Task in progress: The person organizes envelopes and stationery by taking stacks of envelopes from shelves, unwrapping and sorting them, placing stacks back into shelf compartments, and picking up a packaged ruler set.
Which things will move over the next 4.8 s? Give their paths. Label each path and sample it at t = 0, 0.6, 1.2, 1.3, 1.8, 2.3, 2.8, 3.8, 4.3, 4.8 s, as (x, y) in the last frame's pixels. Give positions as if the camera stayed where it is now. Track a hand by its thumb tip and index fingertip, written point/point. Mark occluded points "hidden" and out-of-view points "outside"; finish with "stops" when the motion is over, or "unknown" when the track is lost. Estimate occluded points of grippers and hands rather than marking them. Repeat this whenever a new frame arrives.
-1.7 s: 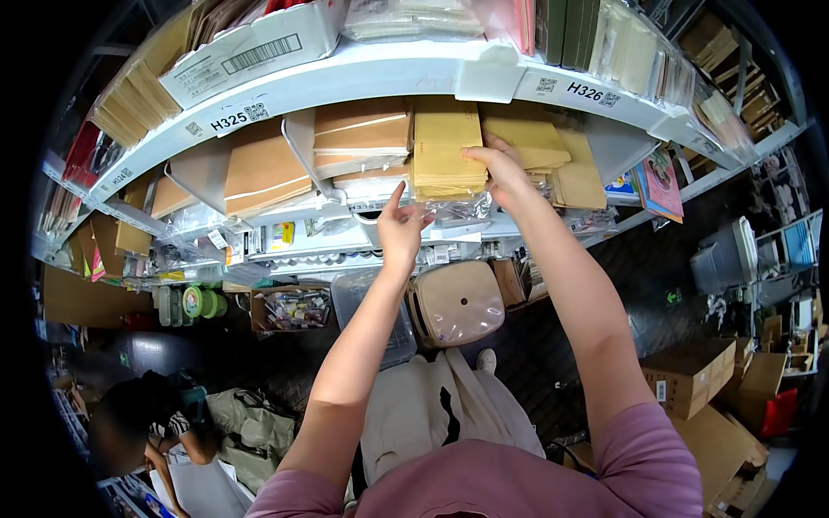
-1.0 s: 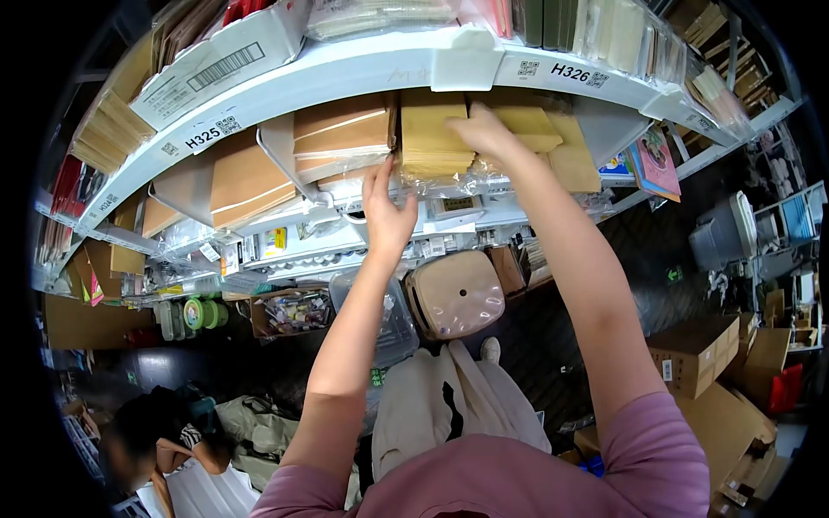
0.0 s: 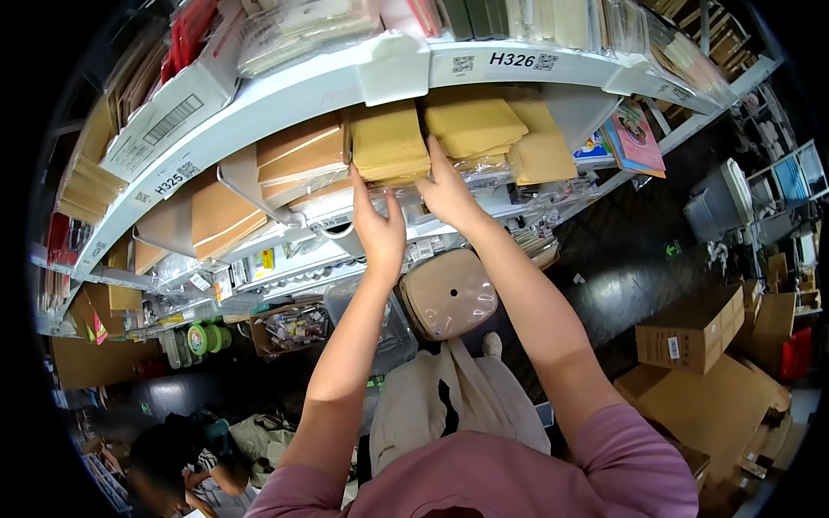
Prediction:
loose kraft notebooks: (301, 140) (301, 140) (301, 140) (301, 140) (301, 140) (301, 140) (301, 140) (289, 148) (288, 144) (288, 156)
left hand: (387, 191)/(352, 165) (494, 171)/(451, 139) (458, 158)/(428, 140) (458, 158)/(426, 142) (459, 163)/(426, 144) (486, 286)/(472, 260) (460, 313)/(445, 298) (304, 197)/(316, 196) (310, 202)/(317, 199) (294, 239)/(310, 225)
right hand: (428, 176)/(435, 138) (514, 110)/(516, 105) (497, 136)/(502, 122) (498, 140)/(509, 116) (491, 157)/(507, 123) (563, 182)/(558, 152) (551, 177)/(540, 137) (318, 122)/(338, 95) (330, 100)/(337, 87) (323, 126)/(333, 122)

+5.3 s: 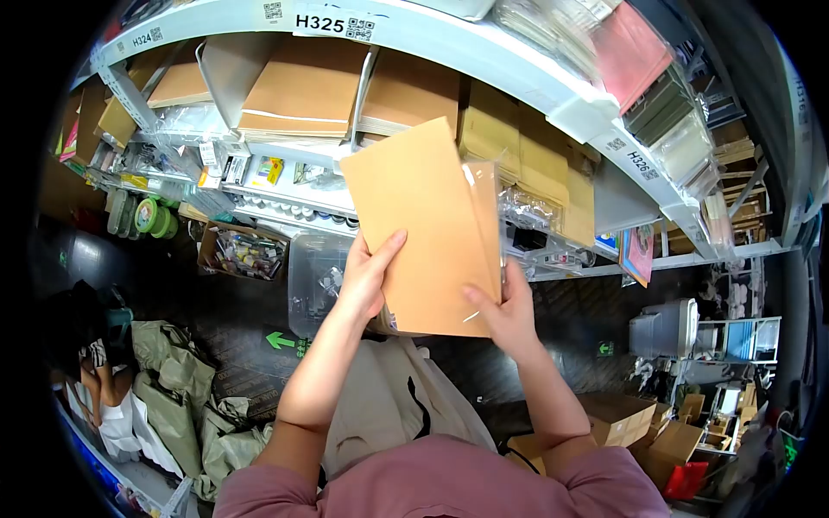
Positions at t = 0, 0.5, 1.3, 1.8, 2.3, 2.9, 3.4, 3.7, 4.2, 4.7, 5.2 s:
loose kraft notebooks: (417, 231) (425, 302) (365, 309) (424, 296) (409, 293) (405, 284) stops
plastic-wrapped pack of kraft notebooks: (477, 227) (467, 316) (401, 299) (454, 306) (483, 311) (464, 311) (443, 310) (443, 306) (394, 296) (342, 300) (313, 303)
left hand: (400, 231)/(396, 216) (403, 293)/(410, 275) (359, 321)/(359, 306) (401, 298)/(406, 296) (398, 298)/(394, 295) (444, 291)/(451, 291) (410, 283)/(430, 279) (427, 296)/(431, 297) (368, 299)/(380, 290) (320, 305)/(320, 300) (297, 313)/(302, 309)
right hand: (468, 287)/(479, 264) (465, 272)/(480, 237) (400, 304)/(400, 285) (464, 307)/(458, 302) (506, 308)/(497, 306) (476, 299)/(462, 302) (452, 305)/(439, 310) (466, 285)/(450, 295) (443, 310)/(438, 314) (396, 302)/(398, 303) (360, 289)/(362, 289)

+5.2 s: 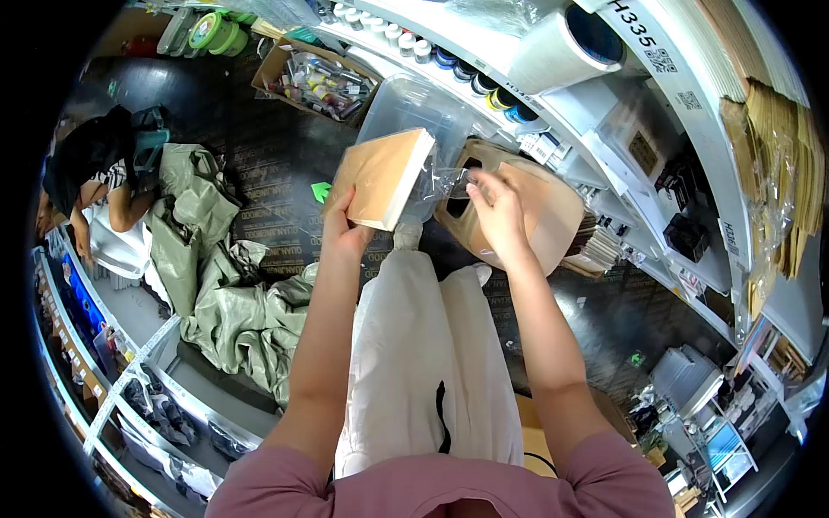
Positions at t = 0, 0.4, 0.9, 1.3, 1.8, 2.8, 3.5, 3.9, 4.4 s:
plastic-wrapped pack of kraft notebooks: (380, 179) (372, 172) (417, 184) (438, 219) (402, 268) (440, 248) (446, 222) (465, 210) (421, 180)
left hand: (349, 187)/(359, 181) (342, 184)/(357, 168) (315, 232)/(367, 189) (361, 192)/(369, 147) (390, 206)/(422, 214) (381, 251)/(390, 226) (338, 130)/(412, 131) (426, 216)/(442, 202) (400, 197)/(401, 176)
right hand: (465, 191)/(468, 191) (431, 198)/(428, 181) (481, 220)/(485, 186) (493, 262)/(494, 242) (535, 273)/(543, 242) (475, 261)/(452, 238) (509, 257)/(496, 228) (502, 249)/(497, 229) (511, 227)/(536, 239)

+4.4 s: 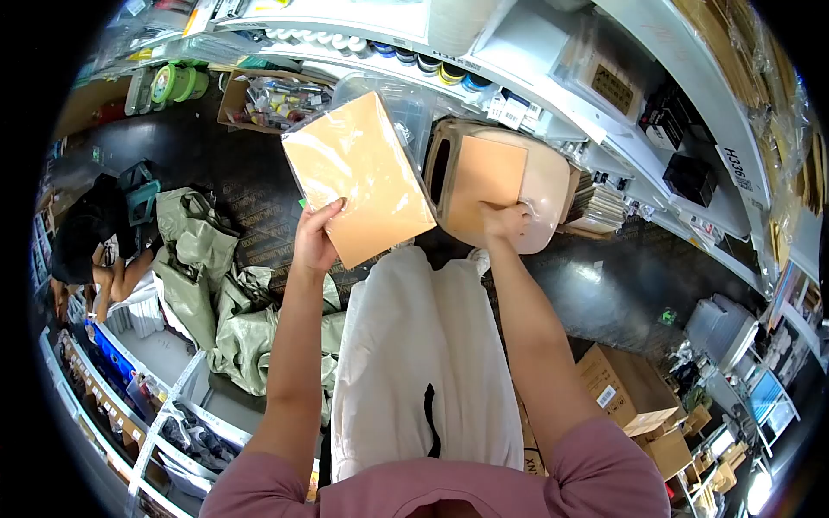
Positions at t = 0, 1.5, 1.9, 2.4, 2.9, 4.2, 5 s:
loose kraft notebooks: (488, 183) outside hidden (303, 508) (208, 341) (244, 350) (212, 337)
plastic-wrapped pack of kraft notebooks: (358, 179) hidden hidden outside (349, 336) (372, 323) (390, 289)
left hand: (338, 202)/(339, 180) outside/(419, 391) (291, 462)/(443, 463) (251, 377)/(322, 364) (181, 324)/(213, 301) (189, 332)/(232, 310) (152, 323)/(198, 266)
right hand: (487, 203)/(518, 211) (614, 484)/(618, 396) unknown

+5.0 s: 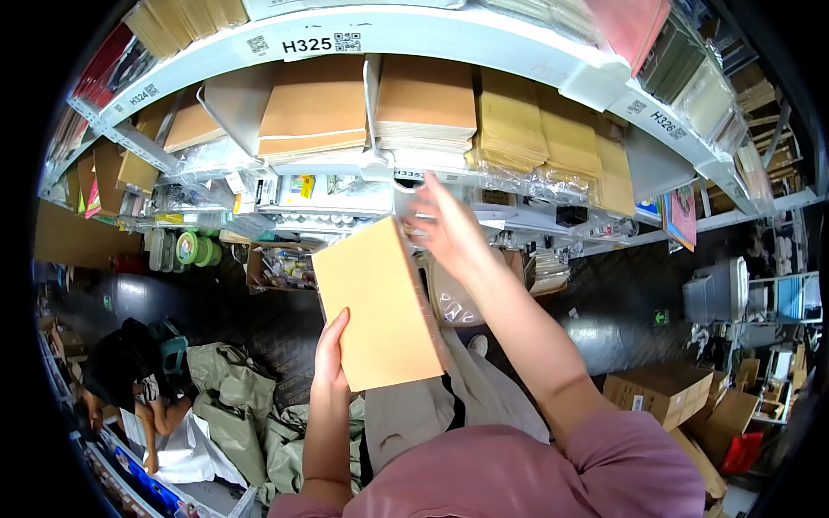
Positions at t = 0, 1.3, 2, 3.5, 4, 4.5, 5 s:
loose kraft notebooks: (377, 306) (424, 88) (415, 90) stops
plastic-wrapped pack of kraft notebooks: (421, 291) (426, 114) (419, 120) stops
large kraft notebooks: (315, 106) (315, 106) (315, 106) (305, 107) (305, 89) (307, 104) (378, 294)
left hand: (346, 313)/(359, 299) (324, 214)/(329, 207) (403, 147)/(400, 138) (278, 138)/(281, 151) (252, 97)/(266, 101) (262, 123)/(268, 131) (387, 396)/(379, 394)
right hand: (427, 177)/(418, 195) (453, 79)/(446, 83) (457, 132)/(445, 79) (444, 233)/(441, 206) (455, 281)/(452, 259) (474, 307)/(472, 289) (406, 283)/(386, 276)

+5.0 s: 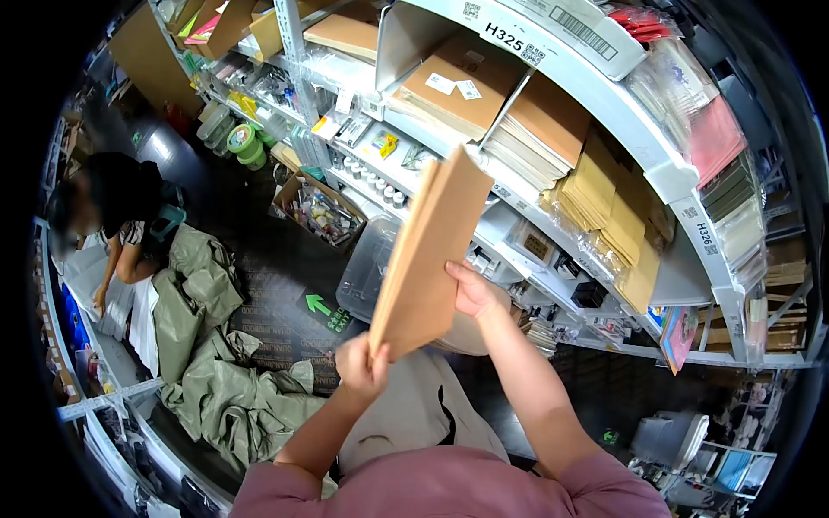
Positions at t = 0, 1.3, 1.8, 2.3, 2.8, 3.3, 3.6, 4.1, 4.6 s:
large kraft notebooks: (430, 253) (493, 314) (499, 303) (419, 198) (423, 79) (448, 69) (450, 71) (455, 77) (447, 82)
left hand: (388, 342)/(381, 338) (477, 310)/(482, 285) (474, 313)/(473, 306) (396, 217)/(396, 207) (389, 88)/(401, 88) (423, 74)/(423, 74) (388, 91)/(387, 69) (396, 108)/(402, 77) (398, 110)/(404, 81)
right hand: (452, 260)/(434, 247) (494, 324)/(504, 313) (493, 324)/(499, 318) (442, 283)/(447, 266) (458, 120)/(463, 118) (451, 136)/(478, 140) (442, 136)/(481, 140) (442, 139)/(485, 138) (425, 142)/(475, 139)

